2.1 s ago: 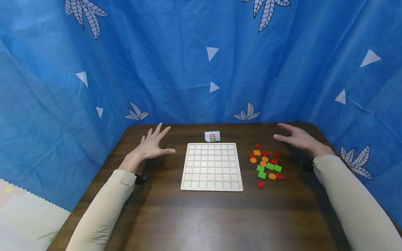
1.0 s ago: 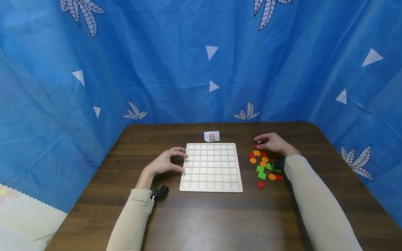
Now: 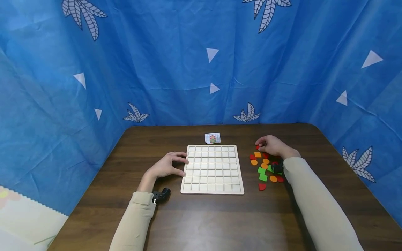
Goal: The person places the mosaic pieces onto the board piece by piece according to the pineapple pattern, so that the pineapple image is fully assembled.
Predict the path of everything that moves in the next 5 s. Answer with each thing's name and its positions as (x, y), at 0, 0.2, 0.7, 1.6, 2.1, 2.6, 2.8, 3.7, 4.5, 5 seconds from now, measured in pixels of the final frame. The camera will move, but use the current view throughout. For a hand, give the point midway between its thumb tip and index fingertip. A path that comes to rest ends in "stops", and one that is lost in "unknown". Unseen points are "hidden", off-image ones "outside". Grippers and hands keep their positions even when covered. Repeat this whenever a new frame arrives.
red triangle mosaic piece: (258, 147) (258, 147) (253, 143) (217, 145) (211, 151) (210, 153) stops
right hand: (259, 148) (259, 149) (254, 144) (218, 145) (210, 151) (211, 154) (210, 154) (224, 153) (267, 147) (278, 154)

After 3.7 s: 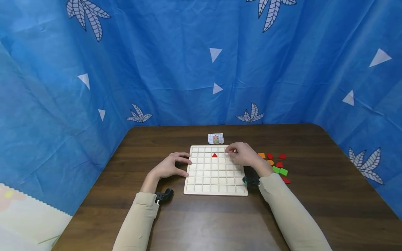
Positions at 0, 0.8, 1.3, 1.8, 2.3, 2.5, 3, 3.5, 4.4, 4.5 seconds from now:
red quarter-circle mosaic piece: (282, 156) hidden hidden (283, 156) (284, 157) (284, 158) (278, 152) (253, 147) (212, 152) (211, 154)
right hand: (228, 154) (272, 148) (283, 155) (283, 157) (287, 159) (287, 160) (279, 155) (254, 149) (213, 154) (211, 156)

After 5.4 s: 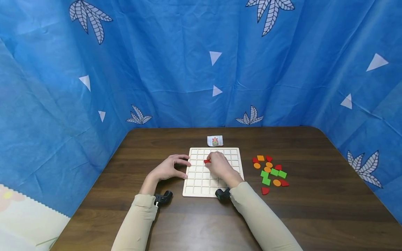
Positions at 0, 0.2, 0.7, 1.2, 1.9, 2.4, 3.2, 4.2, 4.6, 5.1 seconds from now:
orange square mosaic piece: (261, 158) (261, 158) (261, 158) (261, 158) (261, 158) (261, 158) (261, 158) (259, 156) (248, 154) (226, 153)
right hand: (206, 164) (206, 163) (206, 164) (208, 164) (225, 164) (242, 159) (262, 157) (261, 158) (250, 156) (227, 155)

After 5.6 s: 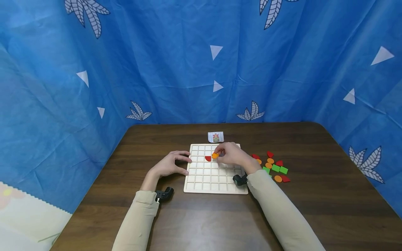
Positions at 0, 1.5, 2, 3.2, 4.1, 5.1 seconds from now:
right hand: (215, 159) (222, 161) (240, 159) (282, 166) stops

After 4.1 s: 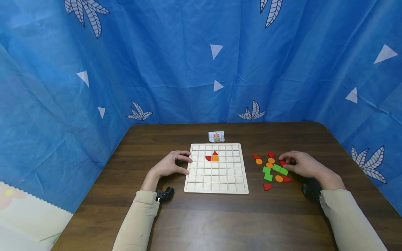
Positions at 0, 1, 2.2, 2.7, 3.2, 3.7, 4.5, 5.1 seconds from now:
red quarter-circle mosaic piece: (283, 163) (283, 165) (286, 162) (275, 157) (251, 154) (233, 151) (222, 156) (222, 157)
right hand: (283, 166) (282, 167) (285, 165) (273, 160) (249, 156) (229, 155) (218, 160) (219, 160)

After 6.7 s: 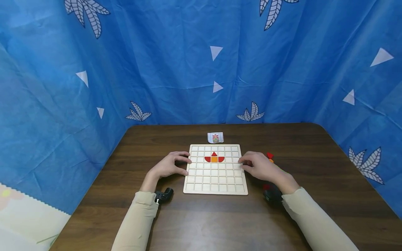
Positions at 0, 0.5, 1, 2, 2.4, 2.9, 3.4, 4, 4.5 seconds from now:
red quarter-circle mosaic piece: hidden hidden hidden (285, 178) (275, 171) (247, 164) (229, 160) (209, 164) (208, 166)
right hand: (241, 167) (261, 172) (281, 180) (284, 180) (273, 175) (246, 168) (227, 162) (207, 167) (207, 169)

